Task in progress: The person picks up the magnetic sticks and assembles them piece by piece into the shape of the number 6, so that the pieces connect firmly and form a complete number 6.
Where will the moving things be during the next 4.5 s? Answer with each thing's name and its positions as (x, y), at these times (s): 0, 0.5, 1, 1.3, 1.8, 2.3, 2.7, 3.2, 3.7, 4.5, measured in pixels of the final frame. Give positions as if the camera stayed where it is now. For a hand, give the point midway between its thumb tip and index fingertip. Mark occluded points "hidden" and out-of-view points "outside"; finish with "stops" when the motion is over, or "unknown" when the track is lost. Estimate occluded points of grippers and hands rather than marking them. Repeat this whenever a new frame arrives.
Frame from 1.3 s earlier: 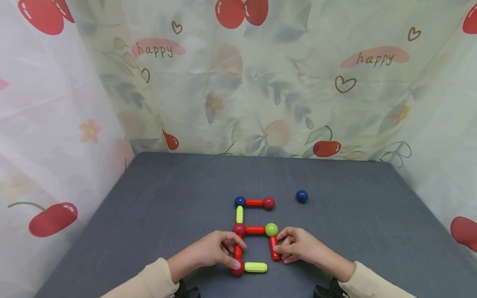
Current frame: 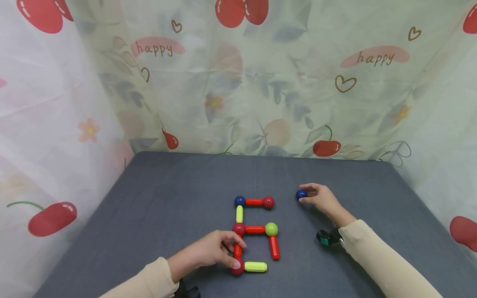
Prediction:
dark blue magnetic ball: (301, 195) (300, 197) (290, 209) (286, 220) (279, 260) (275, 267) stops
right hand: (297, 192) (296, 195) (285, 206) (282, 217) (271, 255) (269, 264) (269, 264) (269, 264) (269, 264) (269, 257)

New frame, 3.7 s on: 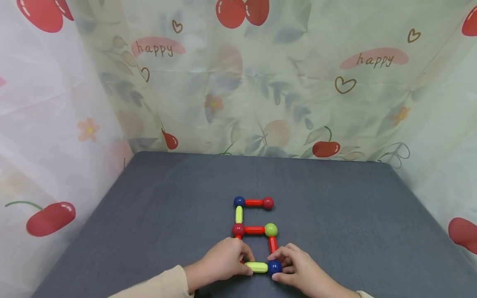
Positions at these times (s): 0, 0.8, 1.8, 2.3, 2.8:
right hand: (269, 264) (268, 258) (266, 245) stops

